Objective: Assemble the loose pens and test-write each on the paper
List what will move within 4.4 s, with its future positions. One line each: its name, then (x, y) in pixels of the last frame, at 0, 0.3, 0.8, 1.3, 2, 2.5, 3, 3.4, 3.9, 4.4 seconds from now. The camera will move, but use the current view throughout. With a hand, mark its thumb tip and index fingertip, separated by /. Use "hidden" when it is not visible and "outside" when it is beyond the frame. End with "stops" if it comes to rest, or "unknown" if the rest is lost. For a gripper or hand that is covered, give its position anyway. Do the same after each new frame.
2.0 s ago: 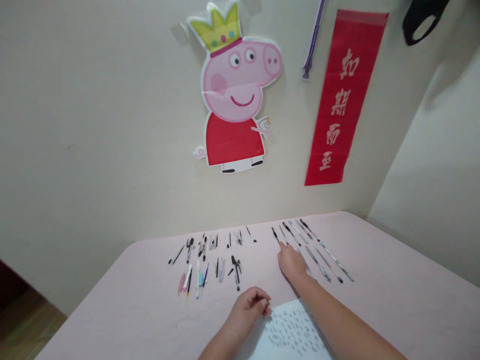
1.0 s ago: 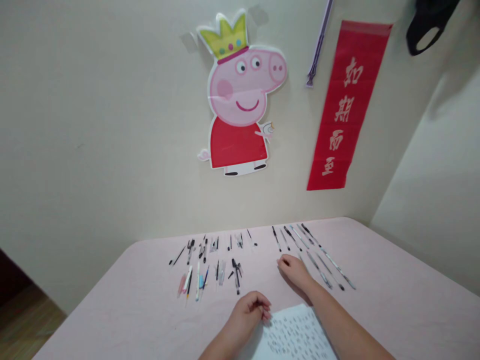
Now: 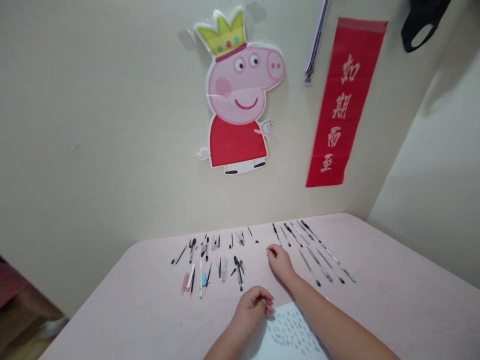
clear pen barrel: (251, 240) (251, 240) (251, 244) (260, 261) (262, 265) (264, 269) (251, 277) (242, 280) (235, 275) (224, 272)
black ink refill: (251, 234) (251, 234) (252, 237) (261, 257) (264, 259) (264, 259) (264, 259) (264, 259) (263, 264) (253, 259)
left hand: (268, 303)/(270, 300) (264, 300)/(268, 297) (264, 302)/(269, 298) (266, 301)/(270, 298) (265, 299)/(269, 296) (267, 294)/(267, 293) (261, 280)/(262, 279) (252, 274)/(254, 279) (242, 270)/(244, 276) (232, 267)/(230, 271)
right hand: (270, 251)/(265, 252) (253, 247)/(250, 237) (253, 252)/(250, 243) (266, 275)/(259, 266) (272, 276)/(270, 275) (273, 277)/(268, 271) (263, 284)/(258, 285) (274, 270)/(270, 272) (276, 276)/(269, 271) (269, 273)/(265, 275)

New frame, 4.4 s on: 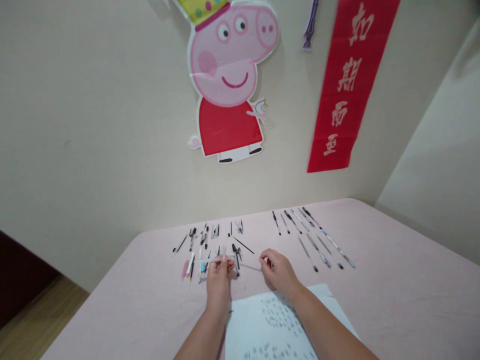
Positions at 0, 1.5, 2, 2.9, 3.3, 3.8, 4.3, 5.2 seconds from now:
clear pen barrel: (219, 260) (220, 260) (231, 261) stops
black ink refill: (246, 248) (244, 258) (233, 261) (230, 263) (230, 263) (231, 262) (231, 263) hidden
black pen end plug: (268, 254) (268, 254) (268, 254) (268, 254) (268, 254) (267, 256) (264, 258) (256, 263)
left hand: (226, 255)/(226, 259) (225, 255)/(225, 261) (242, 261)/(241, 260) (245, 263)/(243, 263) (243, 262)/(240, 263) stops
right hand: (264, 261)/(260, 263) (263, 258)/(261, 262) (252, 265)/(254, 262) (258, 261)/(261, 267) (276, 251)/(272, 250) (270, 259)/(264, 257) (265, 264)/(260, 267) (256, 264)/(255, 264)

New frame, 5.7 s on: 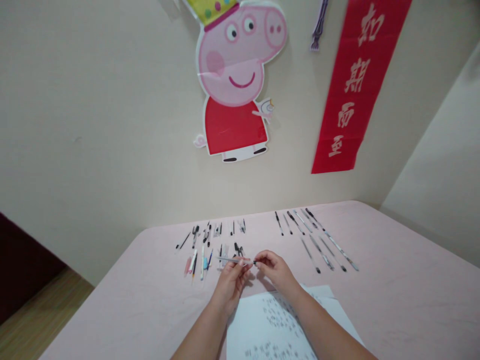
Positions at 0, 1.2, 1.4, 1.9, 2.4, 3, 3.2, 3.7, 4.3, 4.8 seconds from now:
black pen end plug: (256, 263) (255, 263) (255, 263) (256, 264) (256, 264) (259, 265) (260, 264) (264, 273) (258, 267) (257, 265)
right hand: (256, 264)/(256, 261) (256, 263)/(256, 267) (256, 263)/(257, 268) (257, 265)/(256, 269) (258, 266)/(254, 269) (256, 265)/(251, 260) (257, 264)/(253, 262) (265, 273)/(261, 271) (259, 270)/(252, 267) (258, 268)/(253, 266)

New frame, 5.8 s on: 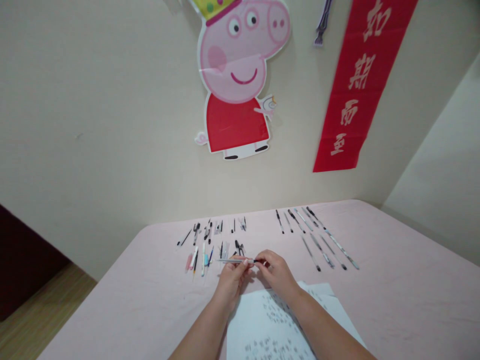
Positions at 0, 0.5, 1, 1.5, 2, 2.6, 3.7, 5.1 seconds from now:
right hand: (258, 263)/(255, 265) (258, 263)/(254, 265) (257, 262)/(254, 265) (257, 263)/(254, 265) (257, 261)/(261, 272) (257, 263)/(258, 268) (256, 264)/(257, 268) (256, 261)/(260, 275)

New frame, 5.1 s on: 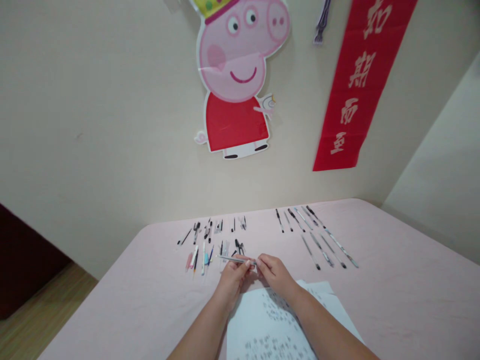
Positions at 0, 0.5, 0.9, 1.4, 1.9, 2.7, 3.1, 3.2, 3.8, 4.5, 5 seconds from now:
clear pen barrel: (238, 260) (238, 260) (238, 261) (250, 265) (257, 271) (307, 314) (312, 321) (311, 316) (309, 321) (310, 322) (311, 318)
black pen end plug: (256, 264) (256, 263) (256, 263) (256, 277) (257, 293) (327, 308) (330, 317) (327, 308) (324, 316) (326, 319) (326, 313)
left hand: (253, 261)/(250, 262) (253, 262)/(250, 261) (252, 262)/(250, 261) (259, 266)/(259, 273) (265, 274)/(263, 284) (262, 271)/(262, 289) stops
right hand: (256, 260)/(260, 273) (257, 260)/(259, 270) (257, 260)/(260, 272) (260, 262)/(250, 248) (263, 265)/(250, 250) (283, 317)/(283, 324) (296, 329)/(295, 333) (298, 329)/(295, 331) (295, 330)/(292, 335) (297, 329)/(294, 335) (298, 329)/(296, 335)

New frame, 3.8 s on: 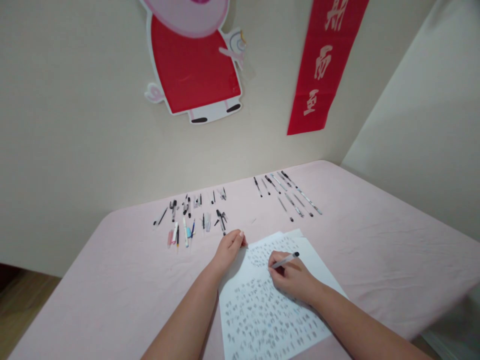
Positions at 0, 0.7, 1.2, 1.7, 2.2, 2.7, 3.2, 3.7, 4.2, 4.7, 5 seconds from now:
clear pen barrel: (285, 261) (286, 261) (287, 258) (292, 253) (296, 262) (264, 236) (253, 245) (260, 241) (260, 242) (254, 243) (254, 242)
black pen end plug: (296, 254) (298, 256) (298, 252) (306, 248) (311, 270) (264, 252) (253, 259) (260, 256) (260, 259) (252, 260) (251, 260)
left hand: (245, 232)/(247, 247) (244, 232)/(246, 246) (244, 232)/(246, 247) (244, 233)/(246, 247) (245, 233)/(246, 247) (244, 232)/(246, 246) (244, 232)/(245, 245) (245, 231)/(246, 246) (249, 237)/(247, 230) (251, 237)/(247, 234) (251, 236)/(247, 235)
right hand: (275, 270)/(272, 274) (276, 269)/(273, 274) (277, 269)/(276, 273) (276, 261)/(276, 265) (273, 255)/(267, 254) (259, 230)/(252, 226) (253, 234)/(244, 229) (260, 231)/(252, 232) (260, 235)/(249, 231) (254, 238)/(248, 234) (252, 237)/(248, 233)

